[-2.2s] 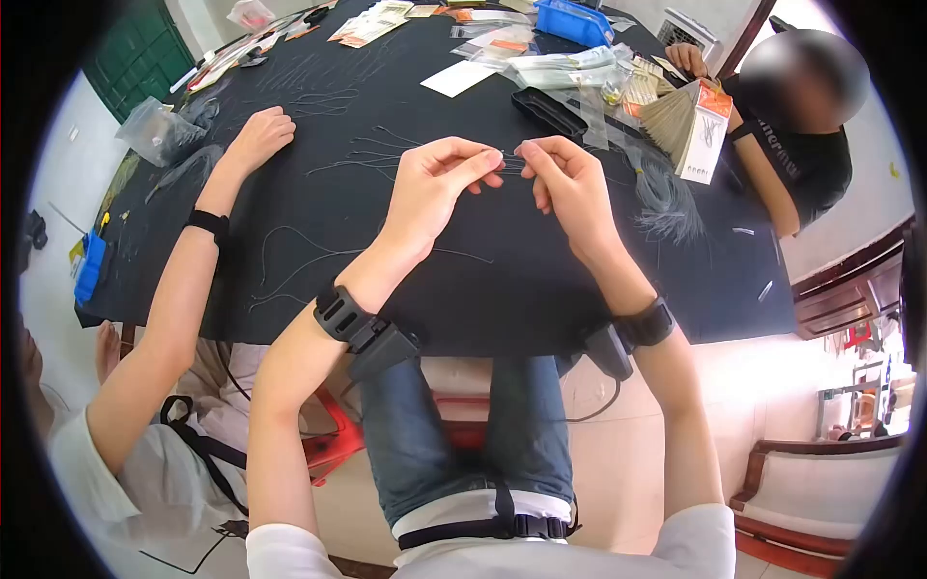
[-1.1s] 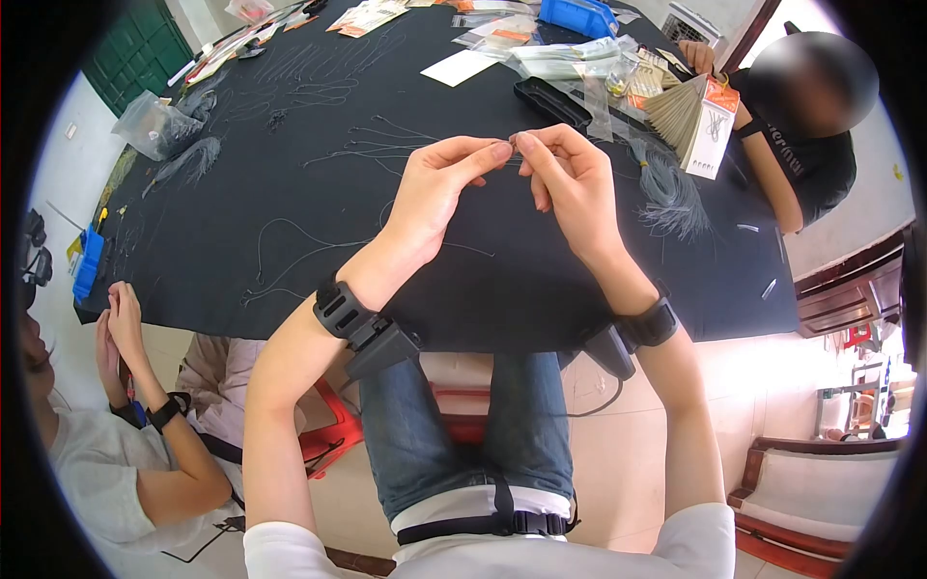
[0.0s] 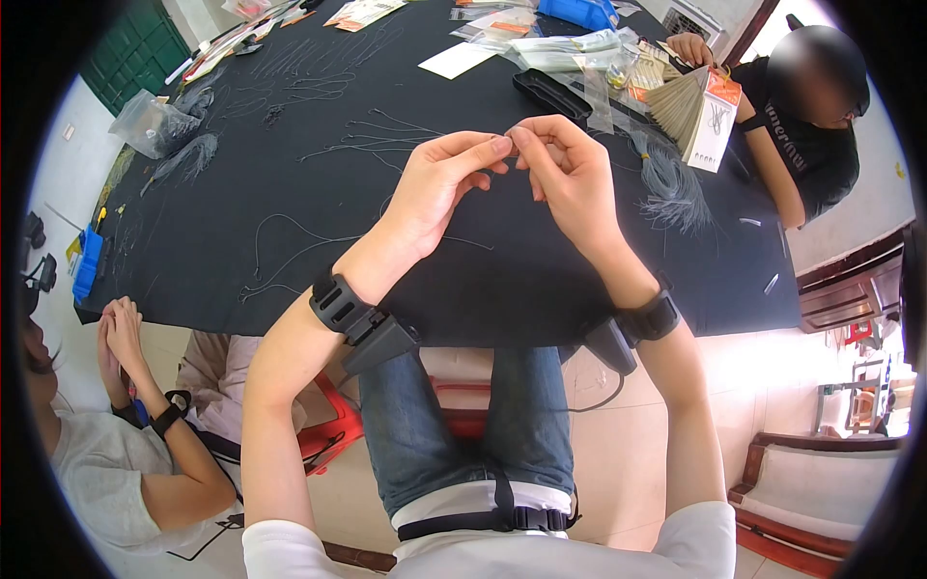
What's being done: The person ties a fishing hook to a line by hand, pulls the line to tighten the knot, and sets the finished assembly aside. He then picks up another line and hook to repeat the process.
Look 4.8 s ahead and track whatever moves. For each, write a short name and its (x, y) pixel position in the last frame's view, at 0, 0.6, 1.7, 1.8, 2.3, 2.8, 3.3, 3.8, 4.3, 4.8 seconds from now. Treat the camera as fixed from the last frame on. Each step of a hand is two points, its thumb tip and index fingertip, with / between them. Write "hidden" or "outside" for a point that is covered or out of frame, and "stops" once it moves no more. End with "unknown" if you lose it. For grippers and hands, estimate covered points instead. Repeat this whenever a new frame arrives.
thin gray fishing line: (510, 139) (516, 141) (511, 141) (511, 141) (513, 143) (508, 145) (509, 144) (503, 143) (507, 142) (539, 186)
small fishing hook: (510, 135) (519, 141) (511, 138) (511, 138) (508, 141) (507, 142) (509, 144) (503, 143) (504, 142) (545, 185)
left hand: (499, 144)/(512, 145) (509, 147)/(521, 150) (499, 139)/(507, 155) (496, 141)/(504, 153) (494, 139)/(501, 147) (497, 142)/(498, 147) (494, 141)/(498, 147) (494, 142)/(498, 149) (495, 141)/(497, 145) (532, 190)/(533, 181)
right hand: (518, 137)/(514, 138) (527, 131)/(523, 132) (520, 138)/(518, 139) (520, 138)/(519, 139) (527, 132)/(519, 136) (516, 144)/(517, 146) (521, 142)/(519, 146) (515, 145)/(511, 144) (522, 138)/(514, 145) (493, 171)/(455, 196)

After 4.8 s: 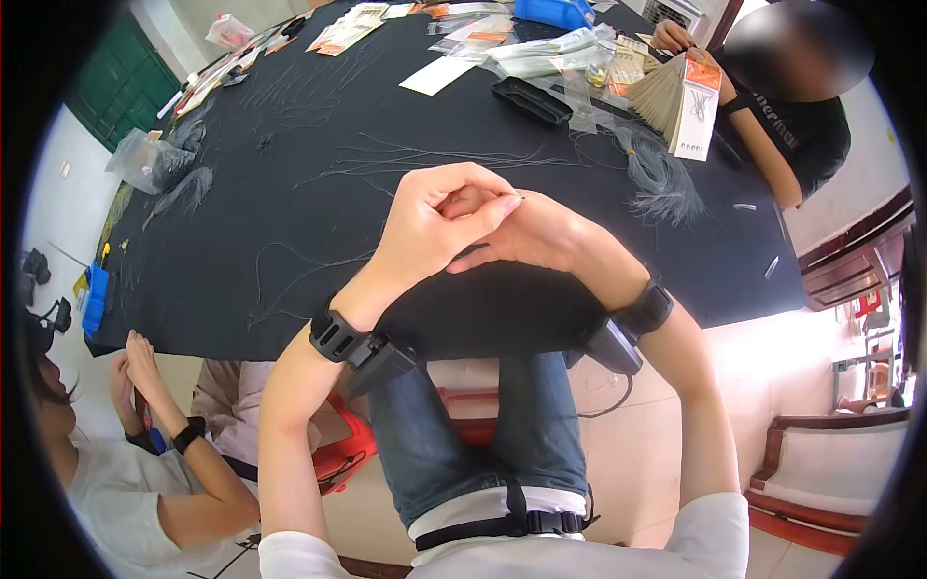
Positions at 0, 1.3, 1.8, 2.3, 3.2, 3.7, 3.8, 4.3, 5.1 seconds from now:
thin gray fishing line: (516, 197) (519, 158) (536, 156) (503, 209) (499, 227) (501, 225) (501, 216) (496, 222) (494, 221)
small fishing hook: (520, 195) (479, 161) (484, 165) (479, 150) (491, 164) stops
left hand: (508, 202)/(509, 193) (472, 162)/(475, 163) (479, 166)/(479, 168) (474, 152)/(474, 149) (479, 172)/(482, 164) (473, 165)/(476, 159) (475, 165)/(478, 157) (471, 173)/(477, 163) (474, 173)/(477, 166)
right hand: (470, 186)/(436, 214) (582, 115)/(582, 106) (614, 104)/(623, 94) (545, 119)/(537, 86) (522, 161)/(497, 126) (502, 155)/(498, 159) (507, 150)/(508, 157) (507, 167)/(517, 174) (502, 170)/(507, 175)

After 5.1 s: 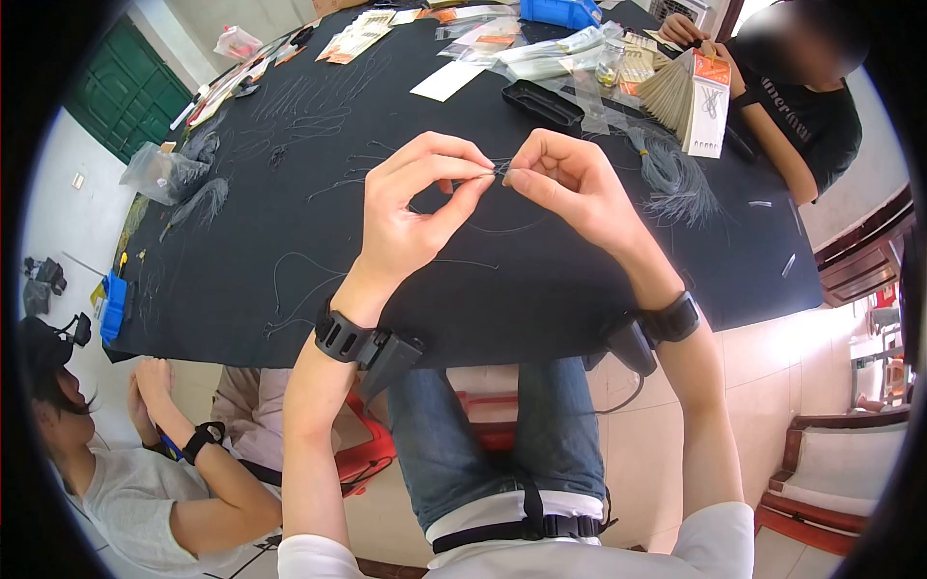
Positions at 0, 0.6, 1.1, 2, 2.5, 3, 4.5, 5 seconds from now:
thin gray fishing line: (505, 230) (510, 234) (513, 238) (508, 246) (515, 241) (507, 250) (520, 254) (520, 253)
small fishing hook: (495, 172) (495, 180) (506, 192) (484, 171) (508, 190) (490, 167) (508, 193) (511, 195)
left hand: (484, 182)/(486, 175) (484, 188)/(483, 183) (493, 203)/(496, 197) (477, 179)/(477, 173) (494, 200)/(496, 194) (475, 172)/(480, 167) (497, 195)/(497, 191) (500, 195)/(494, 190)
right hand: (511, 179)/(517, 183) (509, 188)/(515, 191) (511, 172)/(516, 177) (501, 184)/(504, 189) (511, 167)/(510, 175) (497, 174)/(500, 179) (506, 177)/(498, 188) (502, 196)/(499, 200)

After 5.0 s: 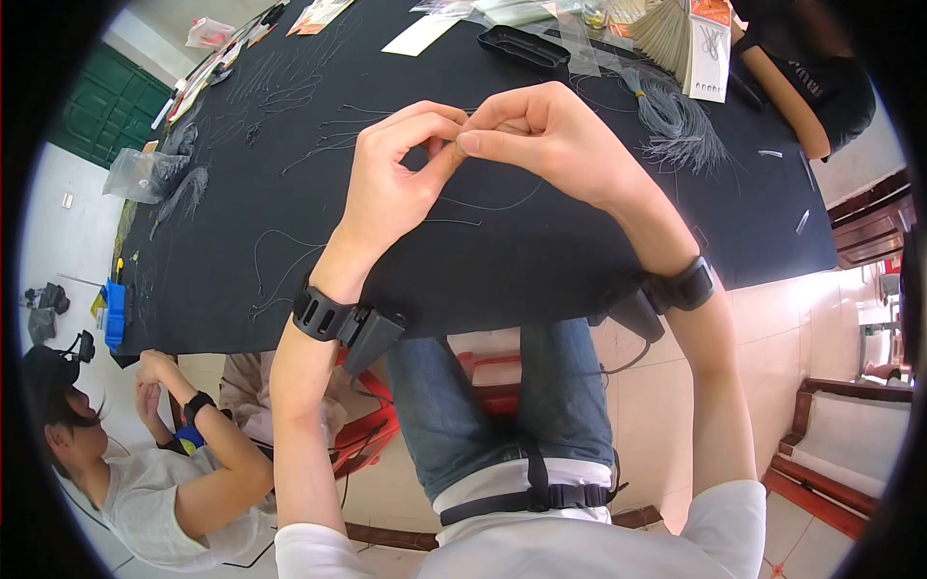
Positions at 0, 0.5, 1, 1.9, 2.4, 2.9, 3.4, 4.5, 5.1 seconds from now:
thin gray fishing line: (498, 207) (498, 195) (503, 201) (509, 193) (506, 190) (508, 186) (513, 185) (515, 191) (483, 159)
small fishing hook: (483, 142) (487, 144) (491, 146) (496, 149) (484, 141) hidden hidden (494, 145) (423, 90)
left hand: (471, 144)/(464, 139) (471, 145)/(467, 140) (483, 152)/(476, 147) (482, 153)/(485, 148) (467, 144)/(472, 141) (470, 138)/(469, 134) (481, 140)/(477, 137) (480, 147)/(482, 144) (411, 93)/(414, 91)
right hand: (469, 142)/(470, 149) (471, 138)/(472, 144) (478, 115)/(471, 127) (487, 101)/(475, 115) (503, 90)/(502, 119) (478, 121)/(476, 142) (470, 127)/(465, 141) (506, 91)/(490, 106) (512, 77)/(510, 97)

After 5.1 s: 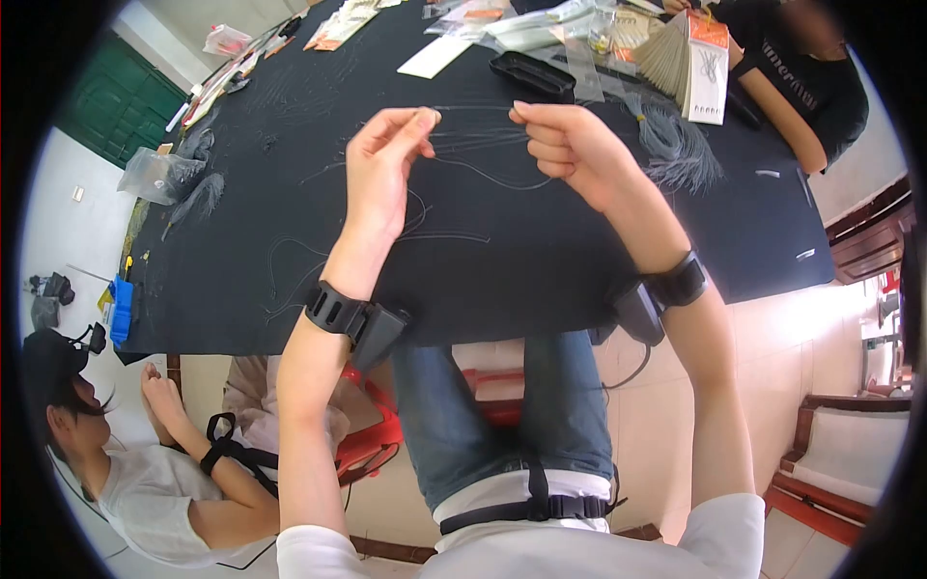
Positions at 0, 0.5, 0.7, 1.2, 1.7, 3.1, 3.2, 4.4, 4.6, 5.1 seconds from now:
thin gray fishing line: (492, 179) (503, 155) (502, 139) (487, 134) (436, 137) (361, 194) (361, 192) (378, 204) stops
small fishing hook: (439, 113) (457, 132) (437, 125) hidden hidden hidden hidden hidden hidden hidden
left hand: (428, 116)/(431, 114) (452, 133)/(453, 139) (434, 123)/(435, 128) (376, 119)/(378, 122) (331, 101)/(334, 104) (511, 156)/(517, 158) (511, 151)/(519, 152) (533, 185)/(541, 187) (536, 191)/(545, 196) (525, 185)/(532, 188)
right hand: (521, 103)/(519, 122) (571, 73)/(558, 83) (592, 69)/(576, 75) (623, 70)/(607, 73) (562, 84)/(552, 97) (538, 80)/(513, 79) (533, 83)/(508, 80) (556, 82)/(522, 85) stops

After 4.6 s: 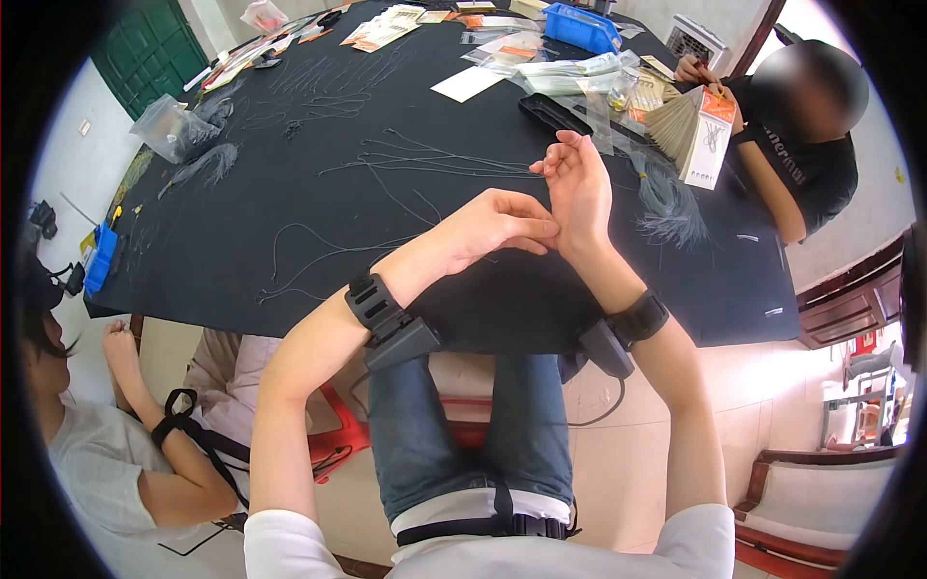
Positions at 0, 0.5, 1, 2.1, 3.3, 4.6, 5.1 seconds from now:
thin gray fishing line: (406, 207) (403, 205) (449, 228) (485, 229) (483, 243) (474, 236) (473, 238)
small fishing hook: hidden hidden (498, 175) (511, 158) (518, 159) (512, 161) (508, 161)
left hand: (552, 225)/(557, 231) (543, 218)/(548, 221) (494, 175)/(498, 178) (497, 157)/(508, 158) (505, 164)/(520, 166) (497, 161)/(507, 166) (494, 161)/(501, 169)
right hand: (584, 137)/(557, 134) (582, 133)/(552, 134) (505, 175)/(507, 174) (520, 156)/(517, 152) (526, 151)/(520, 150) (521, 155)/(521, 157) (518, 159)/(510, 160)

